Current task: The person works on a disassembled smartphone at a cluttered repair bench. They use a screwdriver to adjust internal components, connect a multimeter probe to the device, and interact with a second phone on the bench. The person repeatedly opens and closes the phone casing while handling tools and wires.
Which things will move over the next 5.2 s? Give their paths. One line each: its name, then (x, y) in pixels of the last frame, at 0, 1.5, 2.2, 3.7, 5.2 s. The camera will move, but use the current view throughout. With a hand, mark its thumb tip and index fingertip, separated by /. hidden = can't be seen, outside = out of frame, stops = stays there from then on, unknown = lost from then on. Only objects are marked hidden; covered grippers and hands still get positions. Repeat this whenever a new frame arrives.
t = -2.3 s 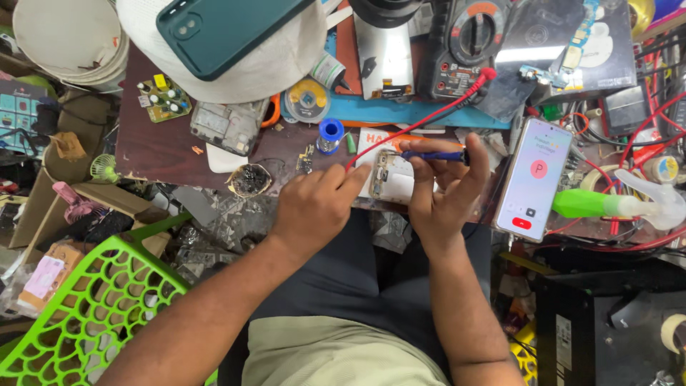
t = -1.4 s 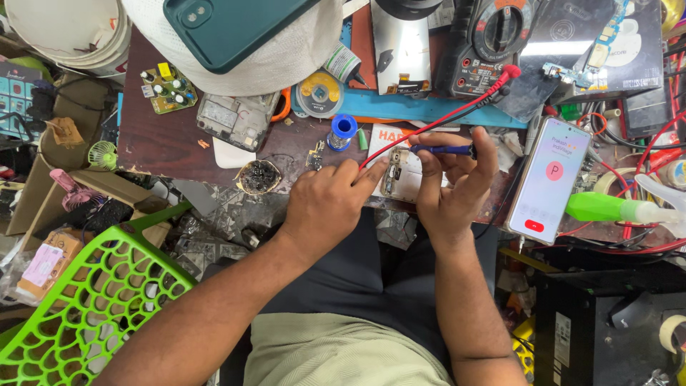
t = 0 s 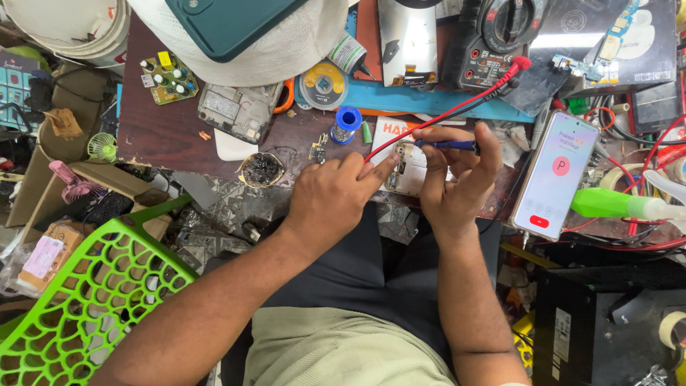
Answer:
blue screwdriver: (447, 145) (432, 137) (436, 131) (435, 141) hidden
white disassembled Samsung phone: (418, 172) (426, 172) (423, 173) (414, 175) (441, 169)
left hand: (370, 175)/(399, 153) (365, 178)/(396, 154) (363, 179)/(395, 153) (359, 178)/(391, 155) (335, 171)/(361, 155)
right hand: (427, 146)/(479, 124) (421, 131)/(439, 119) (432, 126)/(442, 109) (403, 132)/(429, 140) (366, 128)/(381, 117)

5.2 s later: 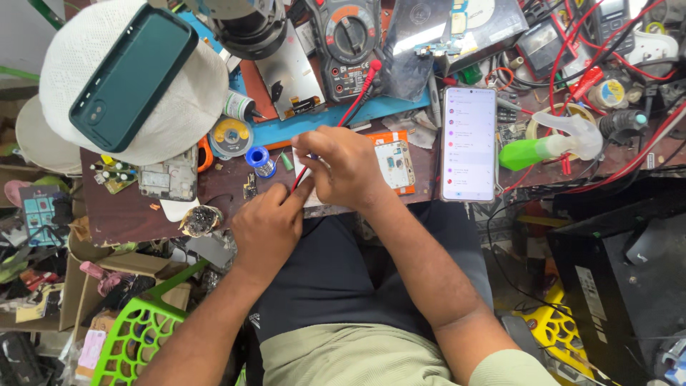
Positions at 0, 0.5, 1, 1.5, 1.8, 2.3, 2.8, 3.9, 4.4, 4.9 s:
blue screwdriver: hidden (611, 214) (348, 239) (363, 216) (403, 216) (437, 191) (388, 152) (387, 147) stops
white disassembled Samsung phone: (384, 167) (366, 173) (372, 172) (372, 172) (375, 174) (368, 179) (346, 186) (352, 214) (386, 212) (382, 207)
left hand: (298, 200)/(314, 178) (302, 197)/(320, 171) (307, 198)/(318, 170) (316, 201)/(321, 177) (371, 209)/(364, 164) (364, 205)/(345, 170) (339, 205)/(340, 181) (366, 241)/(325, 177) (341, 231)/(334, 217) (338, 227)/(331, 213)
right hand: (303, 155)/(303, 142) (603, 201)/(630, 200) (335, 243)/(329, 195) (337, 222)/(336, 175) (399, 199)/(388, 153) (421, 179)/(456, 137) (396, 143)/(412, 118) (362, 222)/(351, 244) (452, 173)/(406, 182) (445, 201)/(417, 187)

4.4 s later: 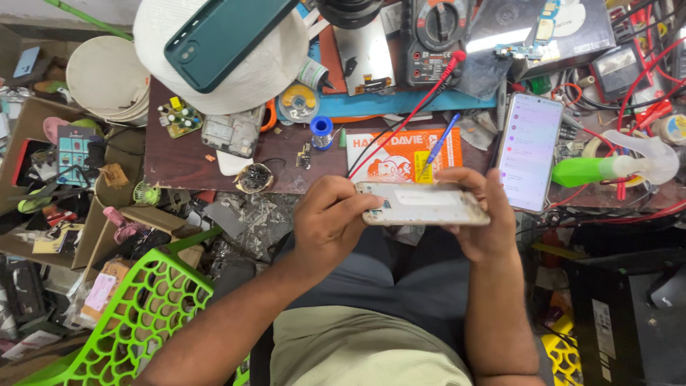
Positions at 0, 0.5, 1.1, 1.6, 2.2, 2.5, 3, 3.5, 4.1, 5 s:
white disassembled Samsung phone: (422, 204) (421, 198) (419, 190) (415, 201) (423, 210) (417, 215) (409, 215) (411, 217) (408, 223) (410, 231)
left hand: (375, 214)/(374, 198) (374, 209)/(372, 193) (389, 227)/(376, 192) (379, 206)/(373, 192) (392, 221)/(383, 208) (386, 234)/(372, 219) (378, 232)/(363, 223) (381, 237)/(367, 229) (372, 256)/(365, 241) (370, 263)/(364, 251)
right hand: (495, 178)/(443, 180) (486, 203)/(455, 187) (467, 197)/(468, 170) (438, 204)/(454, 191) (441, 200)/(462, 196) (440, 224)/(461, 210) (430, 224)/(451, 211) (430, 236)/(454, 218) (429, 243)/(453, 229) (414, 248)/(454, 238)

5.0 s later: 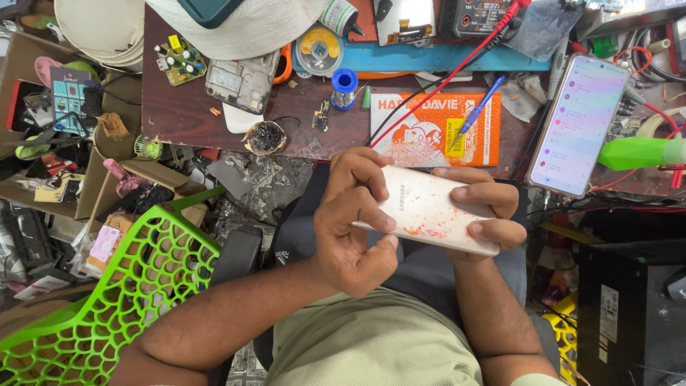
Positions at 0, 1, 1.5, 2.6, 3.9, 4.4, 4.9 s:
white disassembled Samsung phone: (431, 210) (426, 174) (437, 194) (408, 185) (400, 187) (396, 158) (373, 163)
left hand: (385, 241)/(380, 229) (390, 180)/(343, 108) (400, 201)/(391, 167) (379, 187)/(367, 176) (352, 189)/(356, 183) (387, 178)/(360, 117) (375, 151)/(375, 120)
right hand: (431, 227)/(477, 219) (458, 180)/(510, 163) (456, 208)/(471, 200) (424, 202)/(436, 195) (415, 205)/(424, 199) (414, 198)/(413, 193) (443, 86)/(447, 81)

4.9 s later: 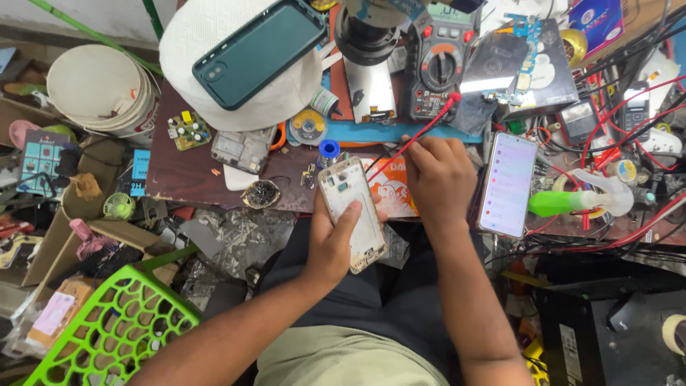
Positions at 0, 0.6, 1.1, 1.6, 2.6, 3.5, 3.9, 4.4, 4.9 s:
white disassembled Samsung phone: (353, 213) (358, 216) (362, 214) (378, 213) (373, 208) (368, 200) (364, 198) (366, 202) (365, 205)
left hand: (355, 203)/(353, 177) (354, 201)/(361, 178) (327, 195)/(373, 189) (373, 203)/(363, 166) (368, 203)/(351, 163) (369, 208)/(341, 164) (374, 214)/(338, 164) (378, 219)/(337, 167) (383, 225)/(339, 169)
right hand: (407, 150)/(410, 146) (397, 134)/(399, 129) (401, 130)/(402, 125) (398, 133)/(397, 125) (401, 139)/(401, 130) (416, 217)/(423, 218) (394, 227)/(399, 225) (398, 226)/(405, 225) (395, 237)/(399, 226)

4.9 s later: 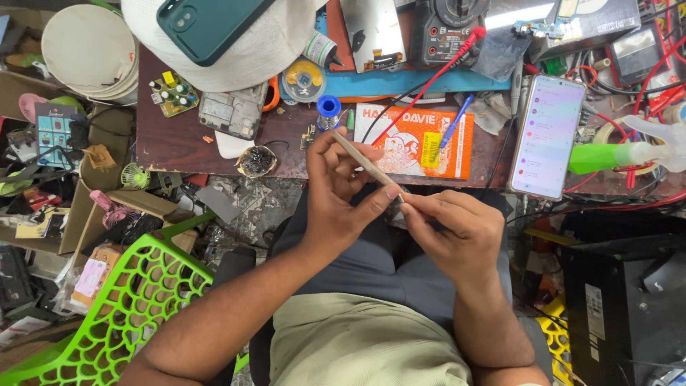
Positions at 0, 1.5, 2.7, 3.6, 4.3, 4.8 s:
white disassembled Samsung phone: (373, 169) (338, 163) (377, 185) (379, 184) stops
left hand: (393, 191)/(343, 132) (353, 181)/(294, 122) (394, 211)/(349, 141) (396, 212)/(353, 143) (402, 216)/(361, 148) (402, 216)/(361, 147)
right hand: (407, 203)/(410, 192) (424, 143)/(428, 132) (404, 104)/(406, 69) (404, 107)/(396, 75) (399, 81)/(403, 83) (413, 92)/(420, 91)

